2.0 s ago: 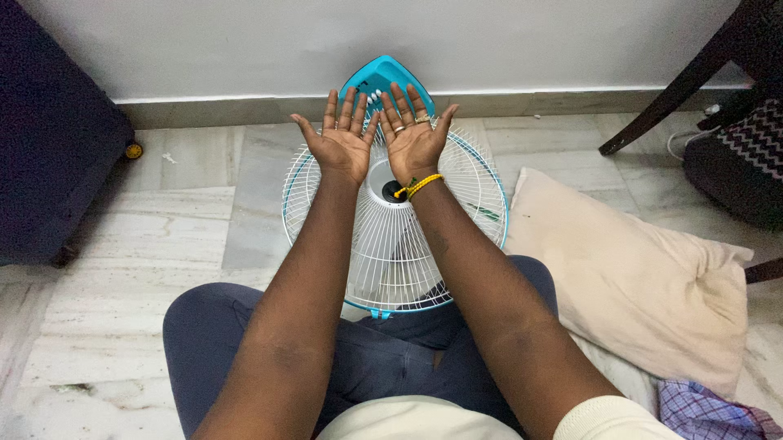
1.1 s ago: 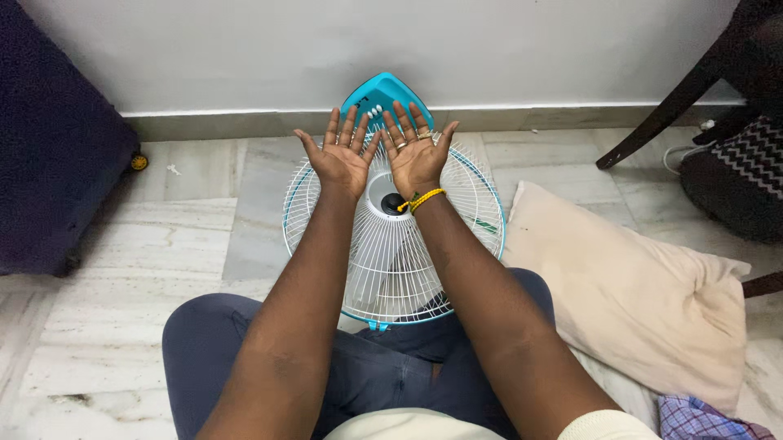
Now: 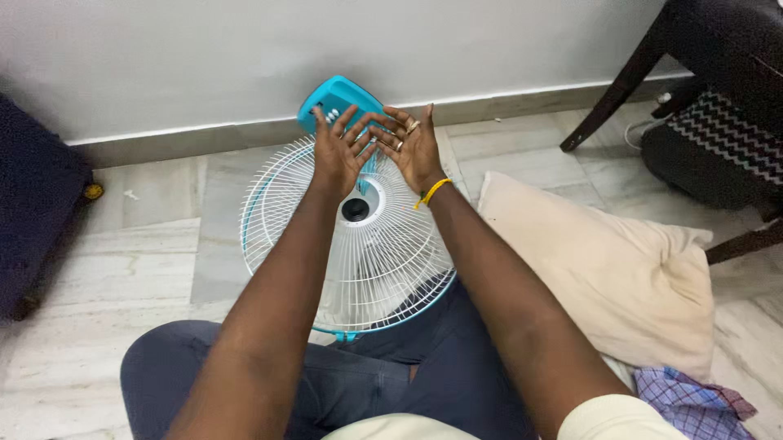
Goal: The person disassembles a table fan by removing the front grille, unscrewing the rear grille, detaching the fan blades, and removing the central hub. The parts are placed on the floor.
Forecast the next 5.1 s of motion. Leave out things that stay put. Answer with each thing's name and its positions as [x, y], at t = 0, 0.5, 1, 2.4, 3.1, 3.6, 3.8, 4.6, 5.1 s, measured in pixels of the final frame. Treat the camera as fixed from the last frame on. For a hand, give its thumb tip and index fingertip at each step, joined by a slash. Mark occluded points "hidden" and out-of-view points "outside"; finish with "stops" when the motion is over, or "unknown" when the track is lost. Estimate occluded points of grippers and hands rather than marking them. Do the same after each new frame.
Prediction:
green-handled screwdriver: [449, 218] [449, 218] hidden [432, 135] [436, 148] [452, 164] [461, 173] [475, 196] [464, 187]
left hand: [313, 110]/[355, 106] [426, 124]/[426, 136] [448, 173]/[447, 155] [230, 191]/[221, 201] [251, 203]/[258, 220] [259, 190]/[267, 199] [260, 184]/[268, 193] [270, 167]/[270, 174] [250, 168]/[254, 175]
right hand: [433, 106]/[386, 110] [473, 153]/[468, 150] [450, 230]/[450, 220] [423, 139]/[416, 135] [427, 148]/[418, 153] [445, 170]/[439, 170] [452, 178]/[446, 180] [466, 203]/[458, 204] [451, 192]/[440, 193]

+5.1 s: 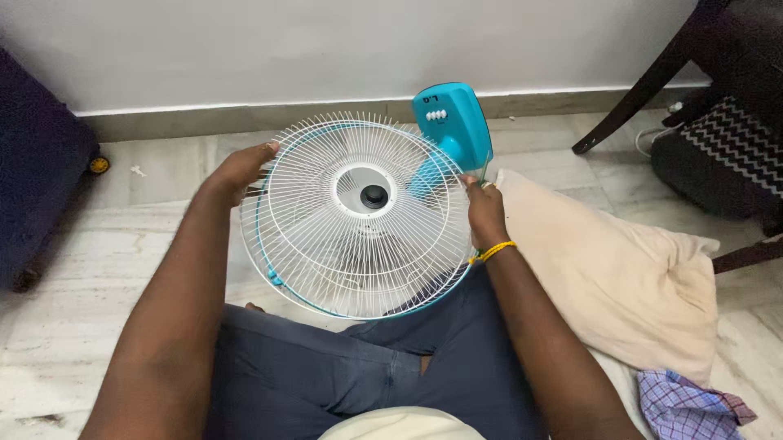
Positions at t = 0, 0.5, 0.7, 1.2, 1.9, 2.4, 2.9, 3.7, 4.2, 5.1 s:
white wire front grille: [360, 209] [314, 203] [276, 163] [86, 106] [161, 219] [156, 213] [151, 215] [165, 222] stops
green-handled screwdriver: [485, 174] [456, 137] [430, 95] [283, 36] [232, 124] [209, 175] [187, 197] [210, 186] [314, 170] [450, 149]
left hand: [276, 143]/[277, 152] [207, 144]/[220, 162] [130, 118]/[154, 140] outside [32, 275]/[56, 269] [62, 288]/[35, 266] [78, 277]/[42, 271] [112, 215]/[101, 202] [261, 170]/[256, 177] [265, 181]/[258, 183]
right hand: [469, 181]/[458, 181] [440, 142]/[427, 140] [412, 106]/[402, 103] [263, 36]/[251, 32] [230, 141]/[230, 143] [230, 184]/[234, 182] [209, 204]/[206, 197] [231, 189]/[222, 192] [429, 142]/[430, 140] [445, 156]/[448, 159]

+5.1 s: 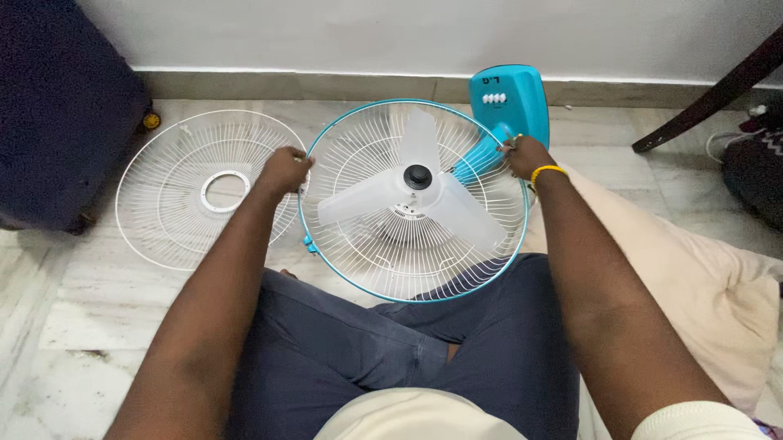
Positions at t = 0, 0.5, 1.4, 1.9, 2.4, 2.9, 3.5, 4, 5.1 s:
turquoise table fan: [418, 180] [417, 187] [398, 164] [398, 156] [412, 185] stops
green-handled screwdriver: [508, 142] [455, 154] [289, 192] [299, 178] [322, 196] [278, 179] [272, 181] [273, 183] [275, 188]
turquoise grille rim ring: [414, 200] [413, 209] [391, 187] [393, 179] [402, 206] stops
left hand: [314, 159]/[305, 160] [308, 242]/[303, 246] [299, 229]/[289, 224] [305, 226]/[293, 220] [307, 230]/[293, 210] [310, 235]/[303, 217] [311, 236]/[302, 218] [297, 238]/[292, 215] [298, 241]/[292, 219]
right hand: [502, 149]/[504, 152] [504, 148]/[508, 147] [296, 227]/[274, 173] [289, 184]/[291, 183] [319, 199]/[314, 191] [273, 181]/[265, 146] [260, 182]/[258, 157] [260, 187]/[265, 163] [257, 186]/[263, 172]

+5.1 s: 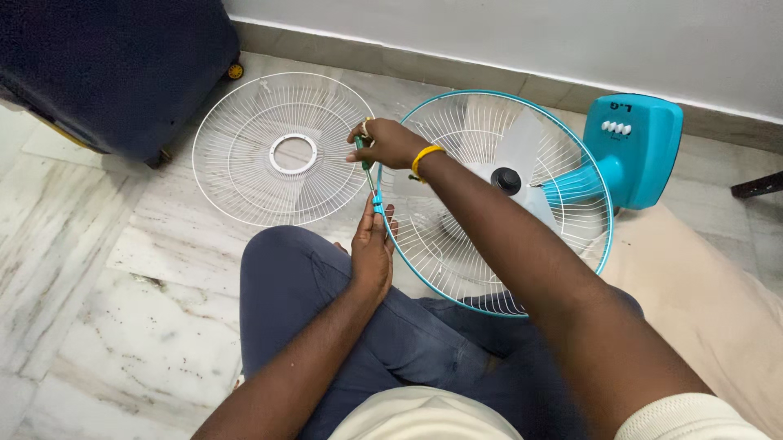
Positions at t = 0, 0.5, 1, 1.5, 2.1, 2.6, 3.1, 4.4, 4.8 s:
green-handled screwdriver: [365, 161] [364, 163] [376, 160] [374, 158] [367, 165] [364, 162] [373, 162] [403, 141] [400, 156]
left hand: [379, 216]/[375, 194] [383, 216]/[375, 195] [383, 217]/[376, 193] [382, 216]/[375, 194] [383, 215]/[378, 196] [384, 217]/[379, 198] [385, 217]/[383, 201] [381, 202]/[383, 204] [389, 205]/[387, 207]
right hand: [351, 156]/[356, 143] [357, 151]/[347, 140] [366, 143]/[368, 139] [365, 139]/[362, 137] [355, 157]/[354, 139] [361, 151]/[349, 131] [363, 150]/[358, 136] [402, 128]/[397, 109] [397, 147]/[392, 126]

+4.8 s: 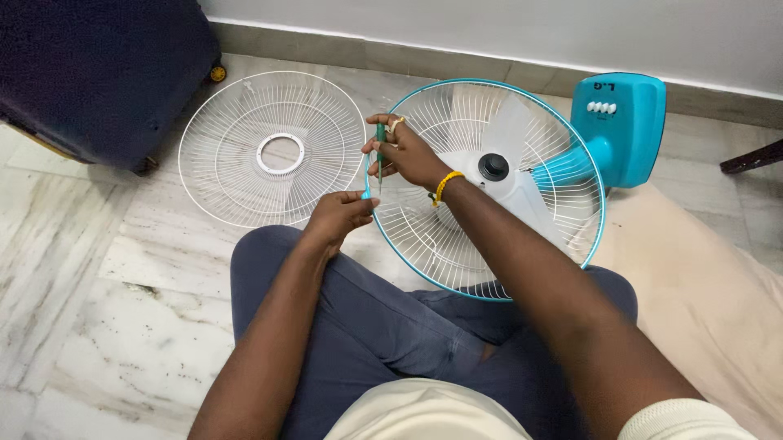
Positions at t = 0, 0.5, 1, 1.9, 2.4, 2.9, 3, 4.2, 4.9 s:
turquoise table fan: [494, 169] [485, 169] [481, 170] [479, 172] [477, 179] [467, 180] [464, 180] [462, 191] [465, 197]
green-handled screwdriver: [380, 152] [385, 161] [388, 177] [590, 146] [588, 144] [577, 147] [575, 148] [575, 151] [580, 156]
turquoise grille rim ring: [486, 189] [478, 189] [475, 189] [473, 192] [467, 201] [459, 207] [457, 210] [456, 220] [458, 223]
left hand: [373, 201]/[372, 203] [364, 194]/[364, 193] [359, 197]/[361, 195] [359, 150]/[359, 158] [384, 108]/[381, 111] [381, 115]/[381, 131] [379, 119]/[379, 135] [383, 123]/[390, 144] [378, 122]/[390, 137]
right hand: [377, 142]/[371, 121] [371, 176]/[375, 162] [378, 186]/[374, 167] [578, 141]/[575, 145] [571, 138]/[566, 158] [562, 143]/[555, 161] [557, 143]/[552, 161] [556, 145]/[545, 159] [566, 146]/[549, 162]

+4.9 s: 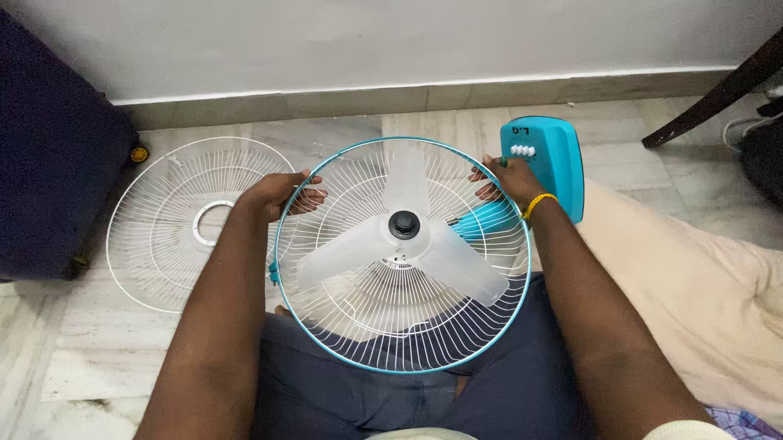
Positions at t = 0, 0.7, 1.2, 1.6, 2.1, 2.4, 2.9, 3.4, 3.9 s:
green-handled screwdriver: [503, 164] [496, 167] [487, 161] [484, 160] [490, 155] [477, 152] [482, 150] [486, 151] [479, 154]
left hand: [300, 172]/[317, 183] [303, 171]/[309, 186] [300, 174]/[306, 181] [305, 174]/[309, 187] [302, 176]/[313, 179] [303, 177]/[309, 183] [306, 171]/[315, 181] [300, 175]/[310, 179] [304, 187]/[313, 193]
right hand: [488, 157]/[478, 174] [479, 161]/[469, 180] [473, 162]/[468, 168] [469, 162]/[468, 168] [472, 156]/[467, 167] [468, 159]/[470, 166] [466, 153]/[465, 165] [468, 156]/[465, 169] [467, 160]/[464, 172]

